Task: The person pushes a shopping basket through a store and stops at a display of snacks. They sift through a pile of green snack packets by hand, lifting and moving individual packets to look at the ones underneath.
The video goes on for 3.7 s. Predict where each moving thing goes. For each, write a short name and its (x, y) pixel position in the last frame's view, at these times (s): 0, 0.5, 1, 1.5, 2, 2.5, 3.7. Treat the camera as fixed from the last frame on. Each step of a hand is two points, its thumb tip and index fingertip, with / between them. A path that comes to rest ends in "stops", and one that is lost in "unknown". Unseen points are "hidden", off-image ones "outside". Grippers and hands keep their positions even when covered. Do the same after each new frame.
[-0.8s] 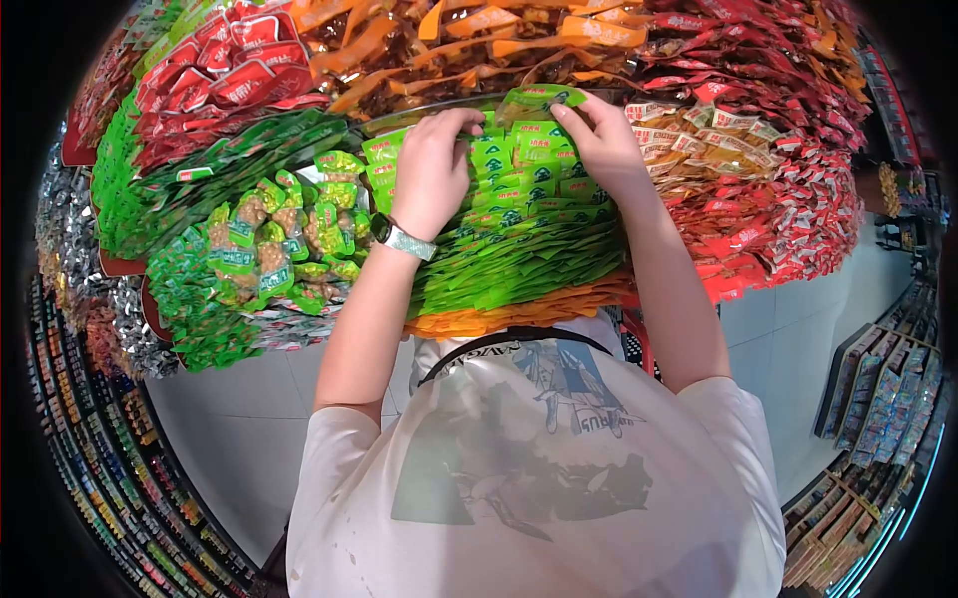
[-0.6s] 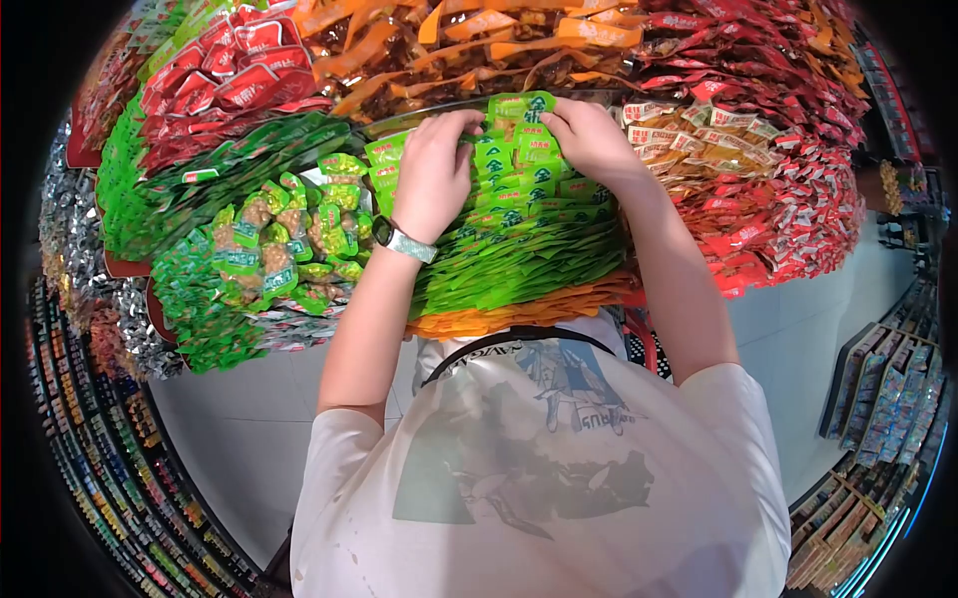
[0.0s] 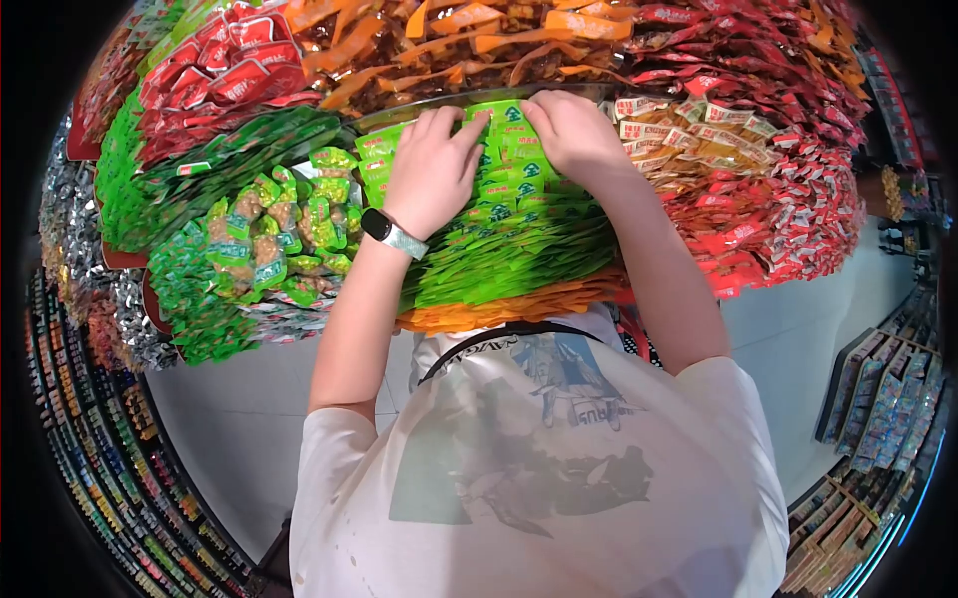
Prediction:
green snack packet: hidden hidden hidden (573, 241) (594, 189) (530, 99) (522, 129)
left hand: (473, 150)/(485, 114) (439, 215)/(436, 198) (491, 239)/(490, 211) (525, 215)/(519, 183) (503, 187)/(482, 153) (499, 162)/(485, 125) (496, 181)/(482, 161)
right hand: (526, 105)/(531, 111) (570, 235)/(565, 209) (579, 248)/(583, 243) (583, 249)/(585, 243) (637, 165)/(633, 151) (575, 86)/(559, 79) (552, 123)/(530, 105)

